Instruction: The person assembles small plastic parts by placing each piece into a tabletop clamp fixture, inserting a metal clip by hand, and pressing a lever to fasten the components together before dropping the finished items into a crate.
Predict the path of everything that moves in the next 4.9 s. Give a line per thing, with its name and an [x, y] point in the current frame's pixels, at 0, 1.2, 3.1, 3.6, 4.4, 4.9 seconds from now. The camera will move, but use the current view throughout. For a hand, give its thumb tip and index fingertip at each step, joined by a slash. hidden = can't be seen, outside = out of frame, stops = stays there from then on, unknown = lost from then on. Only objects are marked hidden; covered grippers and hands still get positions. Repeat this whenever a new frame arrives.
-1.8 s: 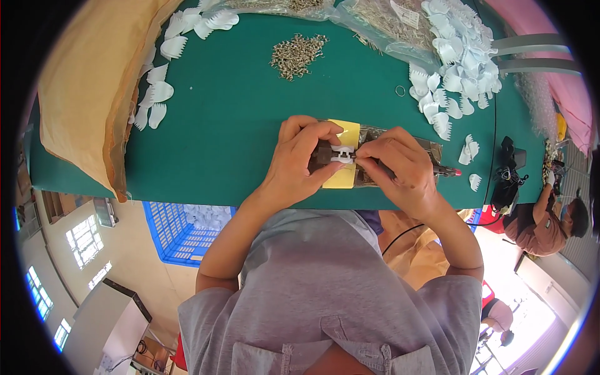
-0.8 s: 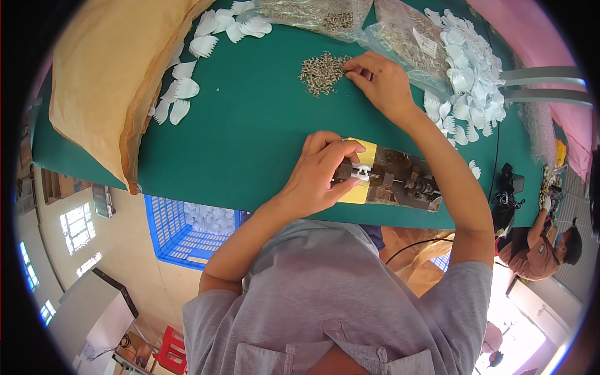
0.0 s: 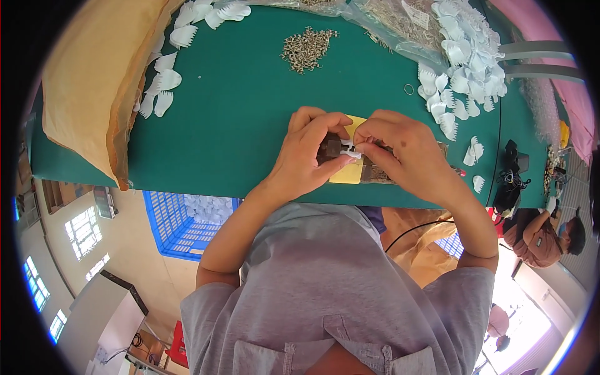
white plastic hair claw half: [235, 11] [235, 11] [233, 10] [364, 182] [352, 158] [351, 157]
white plastic hair claw half: hidden hidden hidden [423, 79] [360, 117] [346, 141]
left hand: [346, 157]/[346, 121] [351, 160]/[347, 144] [233, 16]/[233, 8] [341, 188]/[358, 179] [340, 156]/[339, 115] [337, 157]/[338, 109]
right hand: [364, 146]/[363, 143] [441, 142]/[442, 132] [458, 138]/[462, 135] [419, 84]/[418, 68] [374, 126]/[364, 108] [358, 144]/[353, 134]

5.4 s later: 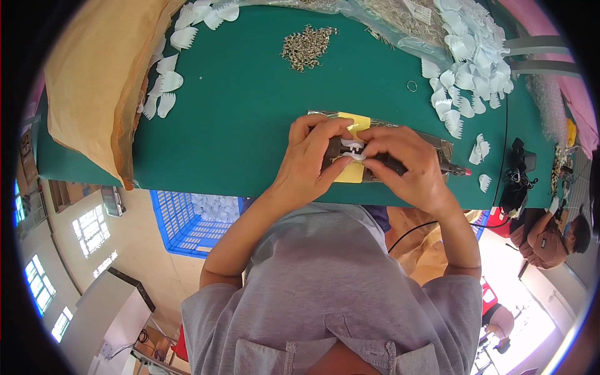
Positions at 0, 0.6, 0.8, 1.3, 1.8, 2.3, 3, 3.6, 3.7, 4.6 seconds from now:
thin metal pin: hidden hidden hidden hidden hidden hidden [392, 46] [367, 151] stops
left hand: [346, 161]/[348, 124] [343, 159]/[348, 139] [344, 157]/[349, 140] [339, 159]/[346, 137] [345, 161]/[347, 139] [350, 159]/[347, 142] [357, 161]/[355, 142] [352, 156]/[350, 138] stops
right hand: [368, 160]/[368, 149] [362, 157]/[364, 150] [364, 159]/[370, 147] [366, 163]/[362, 148] [359, 161]/[357, 151] [403, 70]/[402, 62] [396, 49]/[399, 51] [383, 135]/[387, 127] [402, 97]/[403, 92] [387, 142]/[391, 135]

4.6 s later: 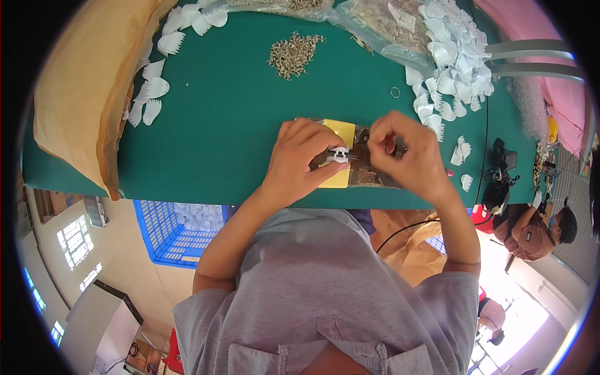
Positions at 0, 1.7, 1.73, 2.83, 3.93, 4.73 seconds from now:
small metal spring: hidden [323, 73] [323, 73] [323, 73] [327, 90] [340, 154]
right hand: [372, 149]/[377, 142] [373, 96]/[371, 88] [374, 101]/[372, 93] [351, 120]/[354, 114] [337, 90]/[336, 85] [352, 155]/[352, 152]

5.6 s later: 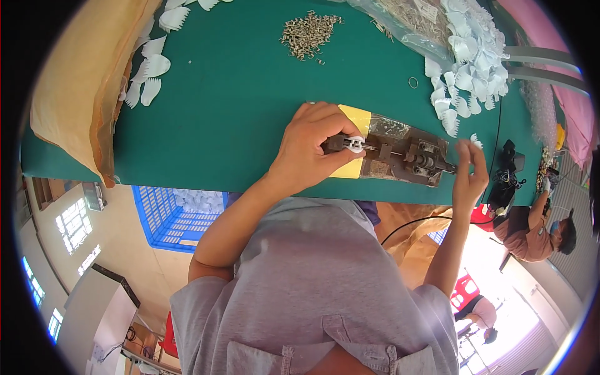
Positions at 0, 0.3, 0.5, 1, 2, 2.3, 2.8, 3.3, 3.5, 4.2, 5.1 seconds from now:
white plastic hair claw half: [354, 148] [350, 146] [345, 146] [338, 142] hidden hidden hidden hidden hidden hidden hidden
white plastic hair claw half: [356, 140] [351, 139] [346, 138] [340, 134] hidden hidden hidden hidden hidden hidden hidden
white plastic hair claw half: [157, 66] [157, 66] [157, 66] [157, 66] [163, 68] [195, 81] [270, 116] [352, 165] [363, 177] [349, 147] [351, 148]
white plastic hair claw half: [440, 105] [440, 105] [440, 105] [440, 105] [440, 105] [444, 115] [386, 104] [355, 134] [341, 128] [345, 136] [350, 139]
red-tipped clamp lever: [450, 169] [464, 173] [473, 178] [459, 168] stops
left hand: [357, 153]/[351, 140] [354, 153]/[344, 139] [350, 152]/[346, 138] [347, 149]/[341, 137] [167, 75]/[167, 58] [157, 73]/[159, 60] [345, 192]/[367, 186] [352, 168]/[361, 160] [351, 173]/[362, 167] [337, 150]/[352, 111] [344, 154]/[350, 136]
right hand: [458, 146]/[457, 141] [483, 160]/[477, 158] [496, 164]/[485, 156] [492, 163]/[477, 169] [482, 150]/[473, 149] [442, 114]/[448, 103] [402, 111]/[396, 96] [367, 139]/[360, 131] [359, 132]/[352, 123] [361, 153]/[364, 145] [389, 55]/[393, 55]

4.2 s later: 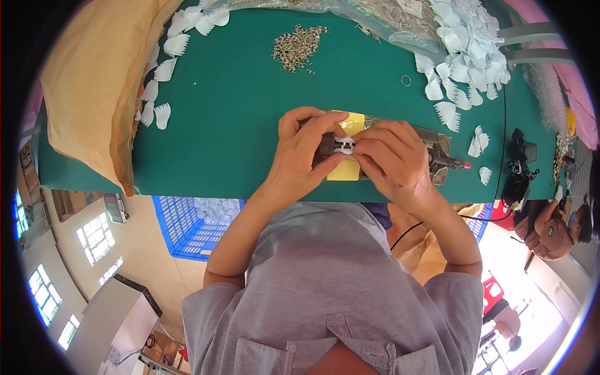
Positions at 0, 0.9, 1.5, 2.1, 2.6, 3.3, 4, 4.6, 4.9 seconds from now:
white plastic hair claw half: [344, 150] [346, 151] [347, 151] [351, 152] [349, 151] [348, 151] [348, 151] [365, 147] [352, 151]
white plastic hair claw half: [344, 141] [350, 143] [353, 143] [359, 143] [356, 142] [351, 142] [353, 141] [370, 137] [360, 140]
small metal spring: hidden hidden hidden [310, 73] [348, 101] [351, 145] [349, 145] [353, 146] [355, 146]
left hand: [337, 155]/[345, 115] [344, 158]/[346, 140] [342, 159]/[346, 140] [348, 160]/[349, 142] [347, 160]/[349, 142] [344, 160]/[346, 139] [344, 159]/[346, 139] [364, 157]/[359, 139] [356, 156]/[348, 142]
right hand: [359, 156]/[359, 148] [381, 57]/[386, 56] [371, 149]/[368, 138] [318, 75]/[314, 70] [358, 108]/[352, 98] [357, 149]/[358, 143] [354, 142]/[361, 129] [372, 147]/[373, 129] [469, 161]/[467, 153]

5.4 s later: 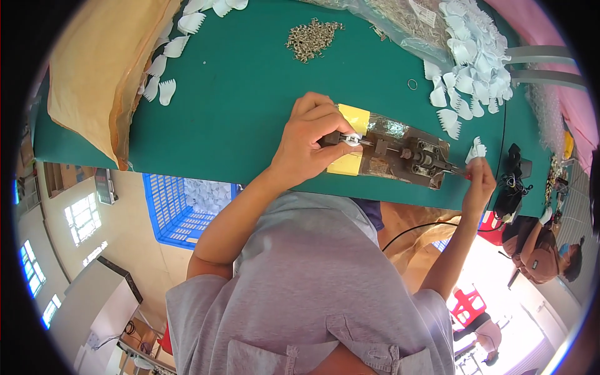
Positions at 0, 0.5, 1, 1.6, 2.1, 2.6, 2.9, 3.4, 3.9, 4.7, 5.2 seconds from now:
white plastic hair claw half: [352, 142] [350, 143] [314, 167] hidden hidden hidden hidden hidden hidden hidden hidden
white plastic hair claw half: [353, 136] [351, 137] [312, 156] hidden hidden hidden hidden hidden hidden hidden hidden
white plastic hair claw half: [167, 91] [167, 91] [167, 91] [163, 93] [347, 157] [355, 150] [352, 145] [349, 143] stops
white plastic hair claw half: hidden hidden hidden hidden hidden [462, 107] [363, 122] [350, 133] stops
red-tipped clamp lever: [461, 172] [480, 180] [465, 175] [457, 171] [457, 171] [457, 171] [457, 171] [457, 171] hidden hidden hidden
left hand: [354, 150]/[345, 136] [353, 148]/[349, 136] [322, 174]/[307, 150] [155, 107]/[157, 95] [331, 159]/[341, 153] [334, 153]/[346, 148] [333, 148]/[354, 115] [335, 149]/[351, 103] [341, 154]/[346, 131] stops
right hand: [476, 161]/[469, 170] [530, 185]/[513, 193] [513, 168]/[501, 180] [482, 140]/[474, 141] [440, 107]/[432, 99] [455, 99]/[460, 97] [381, 127]/[378, 119] [363, 146]/[366, 132] [358, 63]/[355, 57] [353, 40]/[353, 35] [359, 57]/[360, 55]

